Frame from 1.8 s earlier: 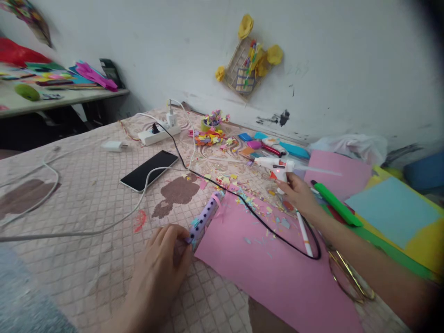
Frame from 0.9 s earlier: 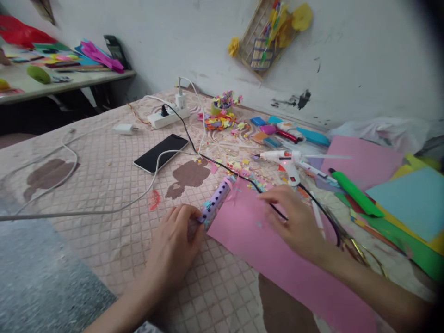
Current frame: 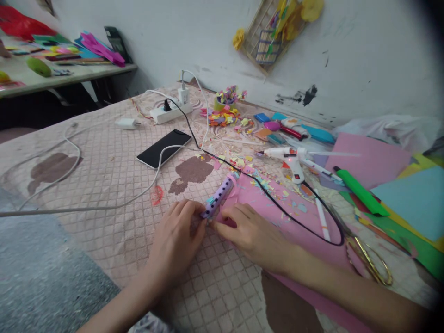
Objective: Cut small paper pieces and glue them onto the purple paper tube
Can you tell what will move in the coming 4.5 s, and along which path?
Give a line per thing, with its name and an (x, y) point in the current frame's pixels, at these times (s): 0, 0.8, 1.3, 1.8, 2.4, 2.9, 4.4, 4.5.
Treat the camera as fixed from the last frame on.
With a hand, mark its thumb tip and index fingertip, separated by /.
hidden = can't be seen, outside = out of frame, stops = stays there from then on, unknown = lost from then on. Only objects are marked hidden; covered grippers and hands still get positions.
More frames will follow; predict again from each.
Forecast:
white hot glue gun: (289, 157) (291, 154) (294, 152) (300, 150) (297, 153) (292, 154) (306, 157) (306, 157)
small lavender paper scrap: (261, 154) (261, 152) (260, 147) (254, 154) (250, 147) (248, 140) (294, 193) (293, 194)
left hand: (203, 220)/(205, 215) (233, 167)/(235, 166) (259, 150)/(253, 156) (252, 153)/(252, 148) (230, 133)/(234, 134) (245, 145)/(244, 145) (293, 200)/(289, 189) (292, 201)/(286, 189)
right hand: (228, 233)/(213, 229) (288, 169)/(299, 158) (288, 164)/(287, 161) (292, 162)/(290, 160) (290, 164)/(289, 163) (287, 167)/(292, 161) (299, 200)/(296, 206) (298, 201)/(295, 207)

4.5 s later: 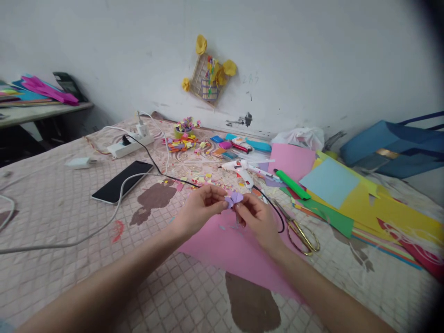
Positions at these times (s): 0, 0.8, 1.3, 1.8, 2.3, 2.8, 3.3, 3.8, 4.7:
left hand: (230, 205)/(228, 196) (222, 200)/(221, 195) (215, 197)/(212, 200) (218, 214)/(220, 217) (221, 224)/(222, 228) (221, 217)/(226, 221) (228, 214)/(227, 217) stops
right hand: (237, 204)/(237, 209) (268, 184)/(269, 192) (292, 179)/(293, 187) (238, 225)/(236, 227) (237, 222)/(233, 226) (233, 217)/(235, 223) (233, 218)/(234, 220) (232, 215)/(234, 219) (231, 215)/(233, 217)

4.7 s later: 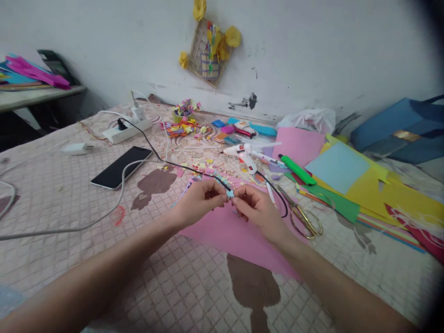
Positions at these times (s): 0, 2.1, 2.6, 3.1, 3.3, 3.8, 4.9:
white hot glue gun: (243, 153) (217, 194) (217, 194) (217, 195) (216, 197) (223, 193) (253, 161)
small light blue paper piece: (230, 194) (170, 222) (169, 223) (171, 223) (170, 226) (169, 223) (171, 227)
left hand: (229, 198)/(227, 198) (157, 229)/(166, 224) (156, 230)/(167, 225) (158, 231)/(168, 225) (158, 232)/(169, 225) (157, 231)/(167, 226) (162, 227)/(165, 231)
right hand: (234, 199)/(235, 201) (226, 213)/(227, 211) unknown

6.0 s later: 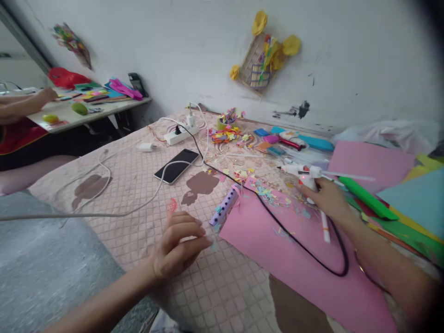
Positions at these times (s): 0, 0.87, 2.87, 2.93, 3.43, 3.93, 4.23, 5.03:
white hot glue gun: (305, 174) (279, 222) (276, 223) (277, 223) (309, 167) (309, 174) stops
small light blue paper piece: (214, 246) (211, 237) (211, 238) (212, 237) (213, 223) (217, 228) (218, 227) (214, 223)
left hand: (204, 240)/(208, 242) (201, 234)/(205, 236) (202, 234)/(206, 236) (202, 233)/(205, 236) (205, 225)/(206, 228) (210, 228)/(210, 234) (210, 227)/(213, 233) (206, 223)/(209, 228)
right hand: (299, 185)/(305, 187) (275, 246)/(265, 236) (274, 243)/(269, 240) (274, 243)/(269, 240) (302, 179)/(307, 186) (309, 194)/(318, 176) (312, 208)/(309, 202) (230, 223)/(218, 213)

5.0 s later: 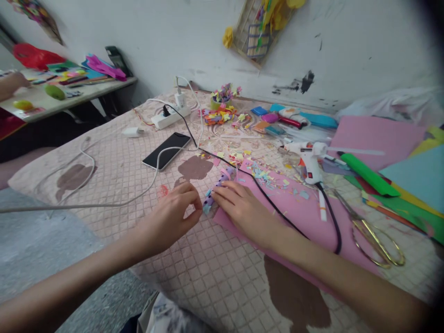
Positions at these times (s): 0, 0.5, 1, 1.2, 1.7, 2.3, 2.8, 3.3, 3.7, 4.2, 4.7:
left hand: (198, 210)/(200, 214) (200, 209)/(200, 214) (201, 208)/(202, 213) (202, 209)/(202, 213) (203, 209)/(202, 213) (203, 208)/(203, 213) (206, 208)/(204, 214) (209, 213)/(205, 214) (206, 210)/(205, 216) (200, 215)/(201, 213) (188, 194)/(183, 199)
right hand: (223, 209)/(210, 199) (222, 209)/(210, 198) (222, 208)/(210, 199) (222, 209)/(210, 200) (219, 209)/(210, 200) (216, 210)/(211, 201) (216, 210)/(211, 202) (216, 210)/(212, 201) (216, 210)/(210, 202) (217, 210)/(210, 201) (248, 232)/(234, 215)

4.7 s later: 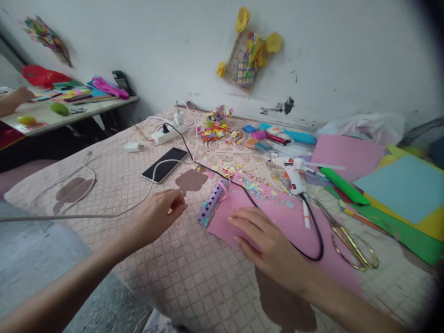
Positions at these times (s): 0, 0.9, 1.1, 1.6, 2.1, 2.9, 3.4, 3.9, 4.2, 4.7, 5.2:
purple dotted paper tube: (213, 203) (213, 190) (206, 183) (210, 148) (218, 161) stops
small light blue paper piece: (204, 221) (194, 209) (192, 207) (203, 186) (211, 170) stops
pink paper sheet: (345, 159) (345, 159) (345, 159) (345, 159) (345, 159) (345, 159) (345, 159) (341, 158) (373, 130) outside (313, 310)
left hand: (185, 205)/(180, 210) (212, 197)/(213, 183) (208, 185)/(206, 172) (221, 160)/(217, 151) (216, 154)/(213, 156) (250, 193)/(239, 202) (273, 249)/(267, 252) (279, 246)/(264, 251) (269, 243)/(263, 247) (249, 195)/(243, 212) (252, 239)/(256, 237)
right hand: (239, 239)/(227, 223) (300, 262)/(282, 246) (302, 261)/(286, 243) (306, 253)/(292, 238) (343, 238)/(332, 225) (401, 219)/(389, 221) (386, 173)/(386, 168) (370, 132)/(371, 127) (424, 107)/(429, 103) unknown

